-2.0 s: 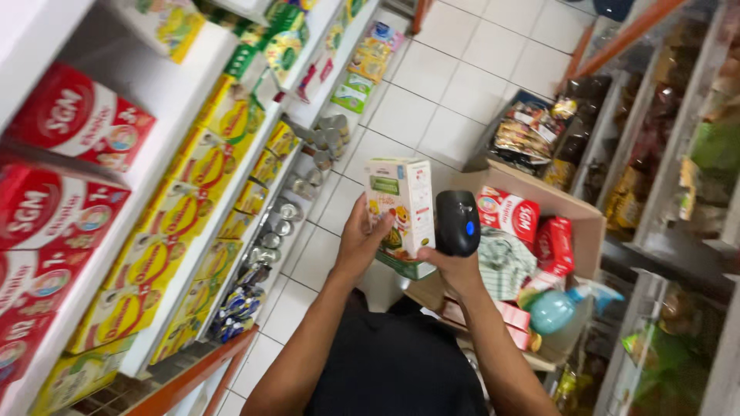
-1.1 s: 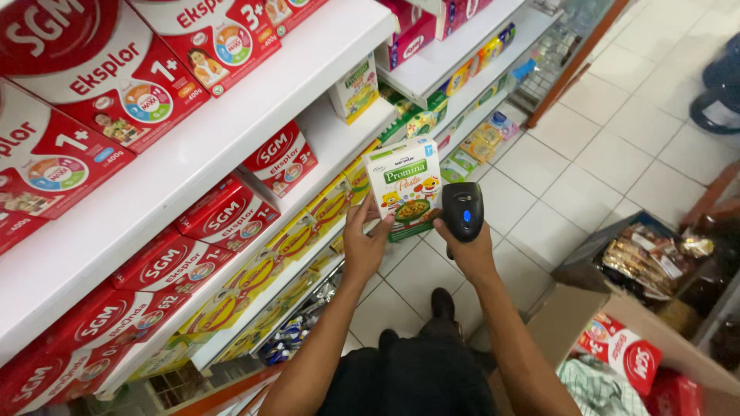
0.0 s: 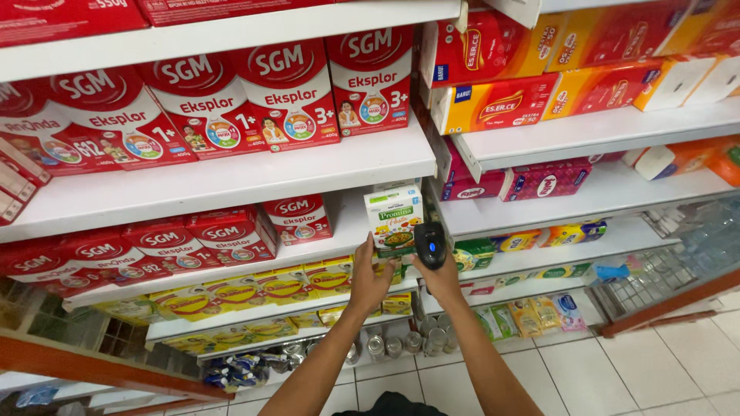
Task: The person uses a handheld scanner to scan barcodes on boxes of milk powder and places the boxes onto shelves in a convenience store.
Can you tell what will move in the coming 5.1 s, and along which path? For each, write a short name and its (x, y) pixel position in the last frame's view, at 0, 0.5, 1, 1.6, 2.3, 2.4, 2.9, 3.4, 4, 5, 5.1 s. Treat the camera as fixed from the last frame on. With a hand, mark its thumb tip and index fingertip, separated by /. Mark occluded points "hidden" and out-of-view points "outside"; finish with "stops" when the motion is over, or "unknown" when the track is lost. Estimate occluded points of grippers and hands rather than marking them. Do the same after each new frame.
black handheld barcode scanner: (430, 245) (426, 243) (426, 242) (424, 246) (432, 316) (425, 336) outside outside outside outside outside
white and green Promina pasta box: (394, 220) (396, 214) (397, 213) (421, 176) stops
small red SGM Eksplor 3+ box: outside outside outside outside outside outside outside outside outside (510, 410) (510, 409)
left hand: (392, 262)/(369, 230) (394, 259)/(368, 229) (394, 263)/(372, 230) (393, 265)/(372, 236) (382, 310)/(387, 307) (382, 319)/(387, 319) (375, 391)/(378, 394) outside (455, 411)/outside outside/(518, 409) (479, 413)/(518, 412)
right hand: (412, 258)/(426, 243) (408, 256)/(421, 240) (409, 252)/(419, 243) (407, 256)/(420, 243) (408, 314)/(415, 307) (401, 328)/(409, 323) outside outside outside outside outside

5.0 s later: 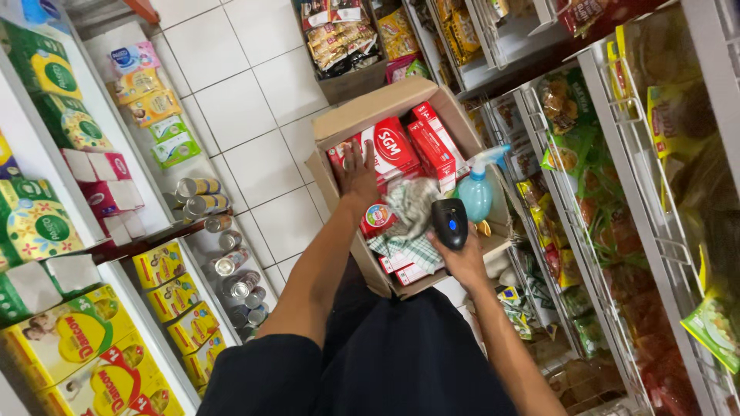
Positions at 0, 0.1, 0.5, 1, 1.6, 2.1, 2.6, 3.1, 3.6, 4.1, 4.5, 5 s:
black handheld barcode scanner: (450, 223) (448, 222) (453, 217) (479, 203) (499, 211) (500, 189) (421, 304) (412, 318) (381, 255) (298, 268) (239, 319) (149, 351)
small red SGM Eksplor 3+ box: (375, 151) (373, 152) (403, 191) (420, 252) (457, 306) (458, 308) outside outside outside outside outside outside
left hand: (376, 178)/(367, 138) (371, 174)/(369, 138) (383, 188)/(379, 177) (377, 196)/(367, 163) (397, 235)/(389, 193) (396, 238)/(379, 199) (304, 246)/(314, 224) (289, 300)/(258, 275) (335, 371)/(289, 356) outside/(231, 379) outside outside
right hand: (430, 236)/(443, 227) (427, 236)/(440, 236) (428, 229)/(437, 225) (453, 224)/(460, 191) (467, 238)/(474, 200) (472, 214)/(472, 191) (417, 337)/(424, 316) (396, 351)/(392, 316) (375, 295)/(335, 264) (301, 313)/(277, 273) (245, 360)/(217, 326) (174, 388)/(169, 366)

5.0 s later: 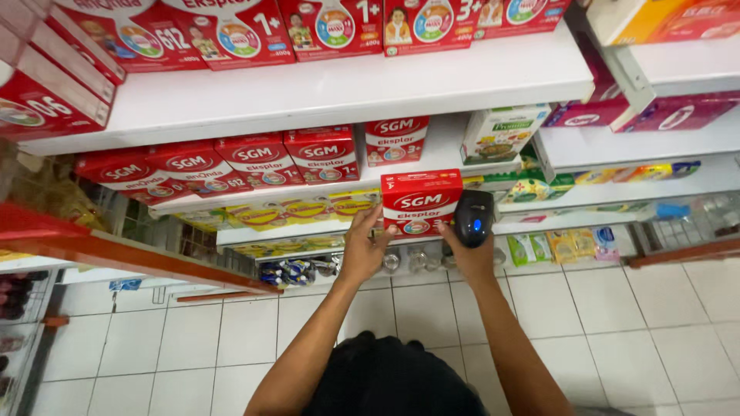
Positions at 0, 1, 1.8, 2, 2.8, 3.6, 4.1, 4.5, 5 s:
black handheld barcode scanner: (473, 217) (443, 192) (432, 189) (430, 186) (501, 287) (476, 386) (487, 378) (509, 402) outside
small red SGM Eksplor 3+ box: (421, 205) (401, 173) (395, 159) (399, 141) (399, 141) hidden hidden hidden hidden
red SGM Eksplor 1+ 400g box: outside outside outside outside outside outside (534, 384) (533, 372) (534, 391)
left hand: (396, 228)/(385, 200) (383, 203)/(365, 181) (397, 212)/(371, 180) (396, 213)/(371, 180) (450, 264)/(456, 262) (443, 323)/(458, 323) (441, 316)/(453, 316) (442, 322)/(459, 321) (420, 361)/(443, 366)
right hand: (442, 228)/(452, 225) (419, 203)/(427, 190) (410, 199)/(415, 186) (408, 198)/(415, 185) (475, 280)/(483, 275) (456, 366)/(466, 383) (469, 371)/(496, 386) (480, 391)/(517, 415) (483, 408)/outside

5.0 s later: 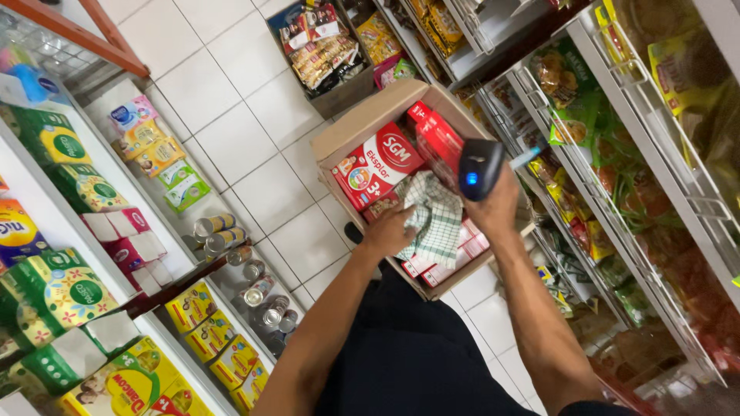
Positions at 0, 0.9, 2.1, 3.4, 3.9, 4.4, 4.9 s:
black handheld barcode scanner: (479, 169) (431, 173) (452, 142) (436, 165) (461, 158) (460, 192) (448, 208)
red SGM Eksplor 1+ 400g box: (443, 146) (355, 187) (374, 165) (376, 168) (386, 176) (387, 185) (368, 153)
green and white checked cloth: (432, 218) (415, 203) (421, 182) (407, 196) (435, 191) (421, 219) (406, 206)
light blue spray bottle: (520, 162) (489, 158) stops
left hand: (417, 227)/(414, 202) (337, 188)/(332, 172) (336, 157)/(350, 146) (354, 161)/(397, 153) (355, 192)/(382, 176) (367, 197)/(365, 175) (348, 171)/(352, 159)
right hand: (457, 179)/(484, 155) (422, 202)/(436, 185) (430, 164)/(437, 146) (409, 182)/(415, 173) (434, 180)/(440, 167) (426, 217)/(442, 190) (412, 207)/(447, 181)

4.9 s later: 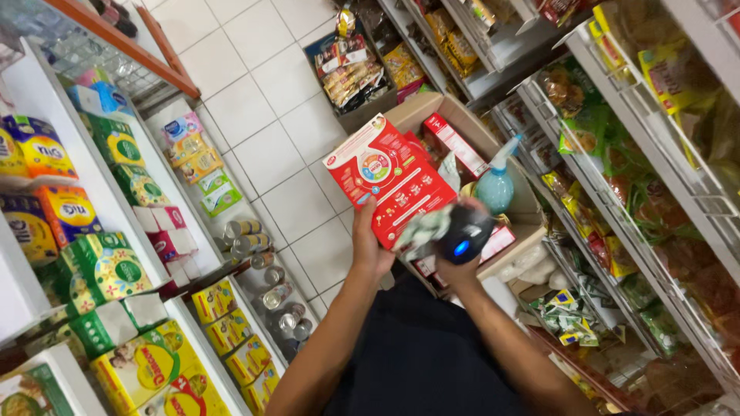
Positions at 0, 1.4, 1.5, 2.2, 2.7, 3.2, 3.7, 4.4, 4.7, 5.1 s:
black handheld barcode scanner: (465, 235) (412, 195) (387, 239) (341, 340) (285, 285) (260, 228) (213, 235) (181, 336) (178, 384) outside
red SGM Eksplor 1+ 400g box: (390, 181) (300, 210) (275, 223) (239, 301) (205, 359) (222, 303) (202, 322) outside outside outside
green and white checked cloth: (424, 232) (490, 185) (490, 185) (490, 185) (490, 185) hidden hidden hidden hidden hidden
left hand: (371, 198)/(375, 188) (281, 247)/(292, 223) (258, 260)/(269, 236) (225, 339)/(233, 309) (246, 370)/(206, 378) (246, 382)/(190, 403) (223, 379)/(200, 366) outside outside outside
right hand: (430, 233)/(464, 209) (397, 224)/(396, 213) (390, 266)/(387, 246) (352, 370)/(353, 351) (292, 331)/(269, 302) (271, 239)/(236, 254) (237, 268)/(212, 256) (218, 363)/(180, 354) (218, 410)/(181, 399) outside

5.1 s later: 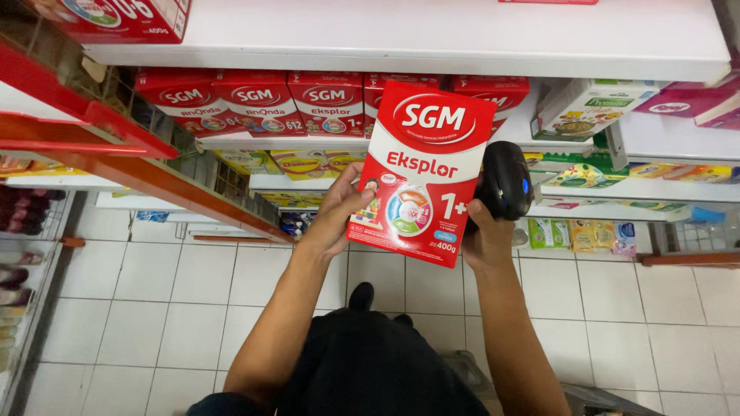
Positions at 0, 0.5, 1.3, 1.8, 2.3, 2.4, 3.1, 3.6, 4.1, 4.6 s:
black handheld barcode scanner: (505, 180) (479, 180) (465, 98) (467, 63) (428, 66) (423, 66) (401, 69) (391, 70) (389, 74) (417, 88)
red SGM Eksplor 1+ 400g box: (422, 173) (388, 143) (362, 35) outside outside outside outside outside outside outside
left hand: (374, 192)/(376, 174) (342, 174)/(345, 152) (327, 89)/(298, 40) (313, 31)/outside (326, 48)/outside (329, 46)/outside (334, 44)/(307, 14) (328, 36)/(304, 16) (322, 37)/(312, 32) (347, 74)/(344, 61)
right hand: (474, 203)/(477, 176) (441, 210)/(458, 177) (418, 114)/(438, 99) (418, 73)/(438, 59) (395, 79)/(419, 48) (391, 80)/(414, 46) (396, 94)/(410, 35) (394, 101)/(407, 31) (380, 102)/(404, 37) (406, 115)/(425, 51)

